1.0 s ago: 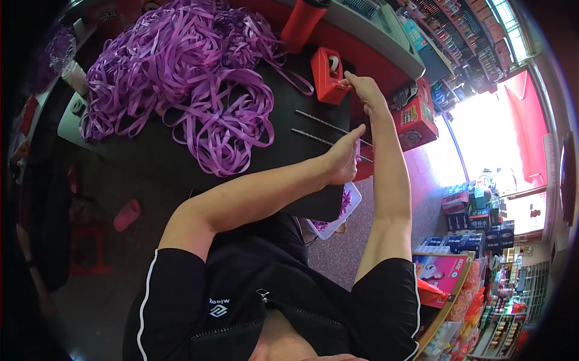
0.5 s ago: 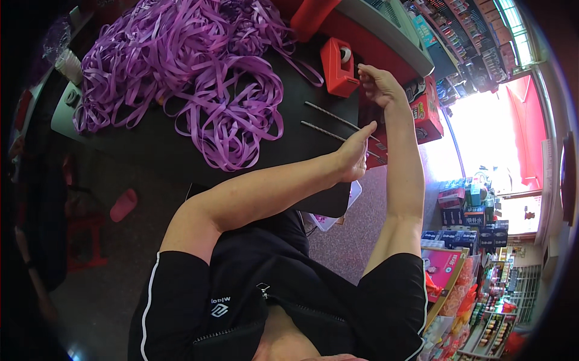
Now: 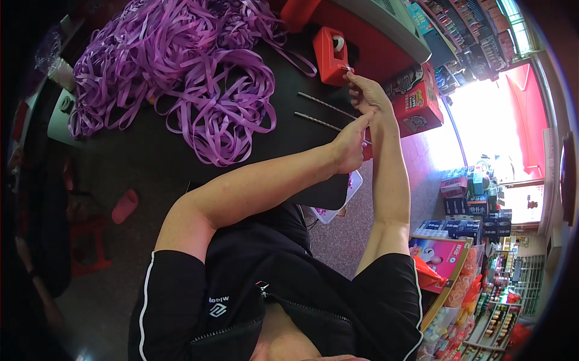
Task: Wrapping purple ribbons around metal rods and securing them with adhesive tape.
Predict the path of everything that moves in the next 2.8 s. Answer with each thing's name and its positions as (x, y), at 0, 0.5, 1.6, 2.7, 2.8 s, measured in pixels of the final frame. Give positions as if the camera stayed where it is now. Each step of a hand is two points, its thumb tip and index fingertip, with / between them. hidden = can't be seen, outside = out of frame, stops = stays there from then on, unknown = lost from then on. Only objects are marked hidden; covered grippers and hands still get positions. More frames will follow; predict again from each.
small piece of clear adhesive tape: (349, 69) (349, 70) (342, 64) (376, 126) (376, 127)
left hand: (374, 110)/(383, 115) (375, 110)/(387, 118) (366, 108)/(383, 118) (375, 125)/(373, 124) (375, 125)/(374, 123)
right hand: (349, 72)/(347, 79) (353, 72)/(349, 77) (344, 68)/(339, 77) (376, 138)/(375, 138) (376, 139)/(375, 138)

